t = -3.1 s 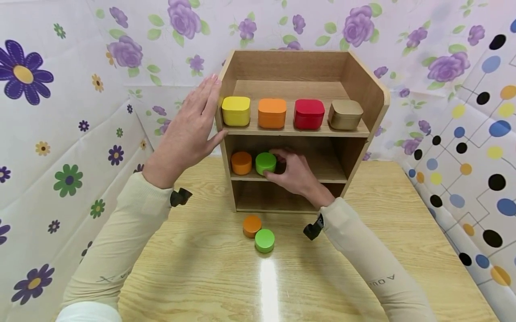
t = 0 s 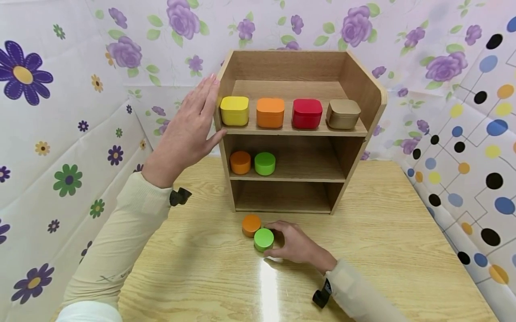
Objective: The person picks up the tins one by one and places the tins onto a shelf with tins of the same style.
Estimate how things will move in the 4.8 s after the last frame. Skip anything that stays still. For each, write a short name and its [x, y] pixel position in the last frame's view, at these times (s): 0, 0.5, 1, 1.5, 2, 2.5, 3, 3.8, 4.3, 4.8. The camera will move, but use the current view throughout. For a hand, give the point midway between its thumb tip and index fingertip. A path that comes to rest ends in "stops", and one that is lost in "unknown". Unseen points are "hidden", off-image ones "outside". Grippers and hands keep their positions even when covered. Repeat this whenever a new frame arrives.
round green tin: [264, 240] [264, 240] [268, 237] [274, 232] [279, 226] [290, 200] [294, 178] [293, 162] stops
right hand: [261, 238] [261, 238] [265, 235] [270, 230] [276, 224] [287, 201] [291, 180] [291, 162] stops

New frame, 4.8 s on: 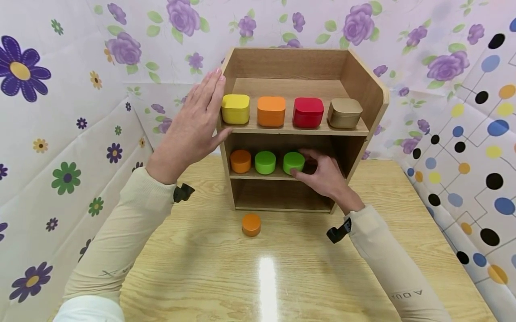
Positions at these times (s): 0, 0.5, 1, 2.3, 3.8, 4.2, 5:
round orange tin: [252, 224] [252, 224] [252, 224] [252, 224] [252, 224] [255, 224] [278, 219]
right hand: [291, 162] [300, 164] [286, 185] [255, 221] [249, 223] [252, 223] [274, 219]

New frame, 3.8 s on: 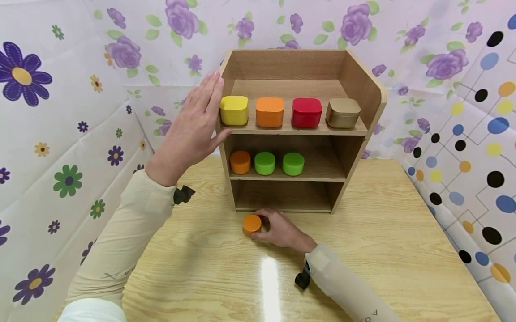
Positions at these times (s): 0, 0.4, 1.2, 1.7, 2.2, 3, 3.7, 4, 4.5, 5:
round orange tin: [252, 224] [255, 224] [278, 219] [299, 218] [315, 208] [329, 172] [324, 165] stops
right hand: [249, 224] [252, 223] [274, 219] [295, 217] [311, 209] [326, 173] [321, 167] stops

